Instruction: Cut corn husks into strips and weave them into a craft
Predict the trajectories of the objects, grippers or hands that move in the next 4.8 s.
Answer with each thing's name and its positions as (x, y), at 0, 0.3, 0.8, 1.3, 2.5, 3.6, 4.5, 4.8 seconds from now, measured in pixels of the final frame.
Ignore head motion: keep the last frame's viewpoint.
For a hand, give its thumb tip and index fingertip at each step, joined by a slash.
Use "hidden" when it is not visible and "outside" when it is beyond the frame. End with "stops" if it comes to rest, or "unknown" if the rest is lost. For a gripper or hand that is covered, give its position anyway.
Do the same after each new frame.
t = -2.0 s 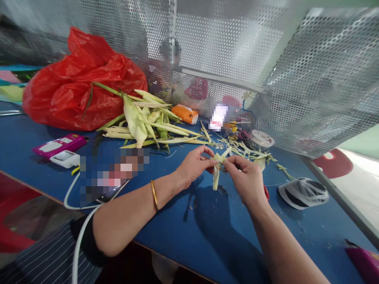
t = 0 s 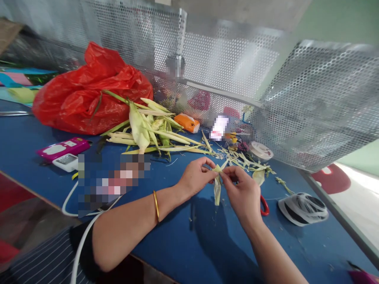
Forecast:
folded pale green corn husk craft: (217, 174) (218, 175) (217, 176) (217, 176) (219, 178) (222, 185) stops
left hand: (220, 174)/(216, 170) (220, 175)/(216, 171) (220, 175)/(216, 171) (219, 177)/(216, 172) (220, 177)/(216, 173) (222, 185)/(225, 182) stops
right hand: (223, 173)/(222, 175) (225, 173)/(221, 177) (222, 174)/(220, 176) (220, 172)/(220, 174) (221, 171)/(226, 169) (225, 174)/(227, 181) (226, 174)/(226, 177) (226, 169)/(227, 175)

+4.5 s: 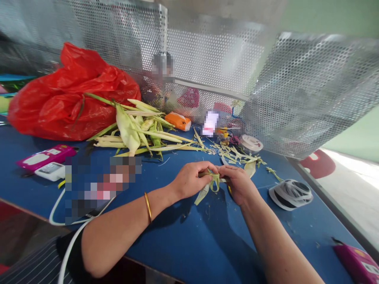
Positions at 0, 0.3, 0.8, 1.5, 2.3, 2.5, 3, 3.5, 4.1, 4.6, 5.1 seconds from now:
folded pale green corn husk craft: (214, 178) (214, 180) (217, 196) (211, 193) (211, 178) (210, 178) (199, 160) (200, 161) (201, 162) (203, 164) (208, 173)
left hand: (212, 178)/(217, 176) (214, 181)/(215, 177) (215, 200)/(214, 204) (222, 196)/(216, 202) (217, 179)/(216, 186) (216, 178)/(216, 184) (207, 162)/(208, 163) (210, 164)/(209, 165) (206, 163)/(206, 164) (209, 164)/(205, 167) (215, 176)/(212, 178)
right hand: (216, 169)/(216, 172) (216, 164)/(217, 170) (217, 162)/(219, 172) (212, 162)/(213, 169) (215, 162)/(214, 170) (217, 160)/(215, 167) (203, 171)/(202, 174) (201, 172)/(203, 182) (208, 167)/(212, 168) (207, 171)/(207, 177) (214, 164)/(214, 170)

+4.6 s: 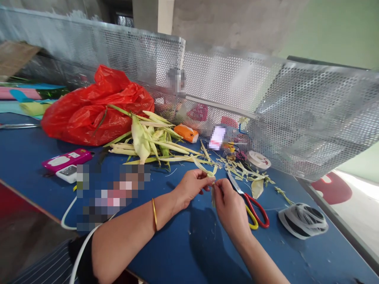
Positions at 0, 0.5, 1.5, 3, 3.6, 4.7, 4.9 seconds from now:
folded pale green corn husk craft: (212, 177) (217, 188) (217, 189) (216, 191) (212, 174) (209, 175) (213, 176)
left hand: (218, 179)/(213, 181) (224, 192)/(221, 193) (224, 187)/(221, 194) (225, 190)/(223, 200) (220, 179)/(220, 180) (217, 177)/(214, 174) (215, 180)/(215, 176)
right hand: (216, 185)/(215, 191) (223, 179)/(223, 185) (228, 175)/(225, 182) (227, 179)/(227, 184) (211, 185)/(209, 192) (211, 189)/(212, 199) (225, 180)/(223, 179)

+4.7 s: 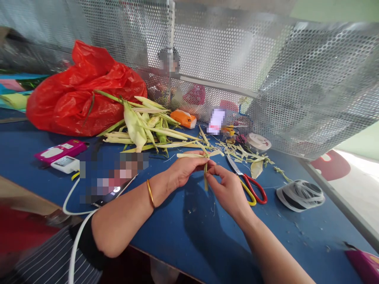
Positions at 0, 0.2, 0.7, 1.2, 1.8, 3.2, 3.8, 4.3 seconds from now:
folded pale green corn husk craft: (205, 158) (210, 159) (210, 163) (215, 175) (217, 183) (209, 164) (211, 167) (204, 157)
left hand: (214, 159)/(211, 157) (212, 162)/(212, 159) (216, 163)/(214, 166) (225, 173)/(220, 182) (224, 187)/(212, 193) (214, 158)/(214, 168) (213, 166)/(211, 168) (207, 159)/(205, 161)
right hand: (208, 171)/(209, 181) (222, 162)/(220, 161) (211, 169)/(214, 179) (217, 163)/(215, 168) (214, 165)/(220, 174) (219, 162)/(218, 165) (216, 166)/(218, 177) (238, 156)/(232, 162)

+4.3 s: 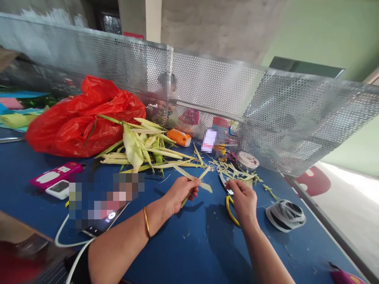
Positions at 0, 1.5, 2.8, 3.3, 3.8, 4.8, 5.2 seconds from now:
folded pale green corn husk craft: (198, 181) (205, 186) (208, 189) (208, 190) (207, 188) (208, 199) (203, 189)
left hand: (202, 182)/(199, 184) (212, 189)/(210, 188) (212, 187)/(209, 188) (210, 192)/(209, 188) (211, 190)/(208, 188) (215, 201)/(210, 205) (206, 184)/(208, 193)
right hand: (228, 179)/(224, 184) (203, 197)/(205, 209) (215, 191)/(209, 195) (213, 191)/(211, 196) (211, 191)/(208, 193) (212, 192)/(211, 193) (209, 190)/(209, 191)

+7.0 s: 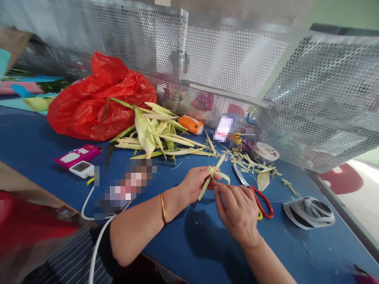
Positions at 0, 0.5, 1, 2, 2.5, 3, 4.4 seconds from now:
folded pale green corn husk craft: (213, 172) (223, 181) (224, 183) (216, 172) (226, 183) (226, 183) (222, 182)
left hand: (218, 170)/(221, 173) (232, 176)/(229, 187) (232, 182)/(229, 186) (220, 174)/(217, 171) (227, 187)/(227, 186) (229, 189)/(227, 190) (222, 186)/(220, 182)
right hand: (217, 190)/(213, 186) (231, 181)/(229, 184) (229, 177)/(229, 187) (227, 181)/(226, 178) (232, 182)/(229, 183) (231, 179)/(232, 191) (230, 178)/(228, 179)

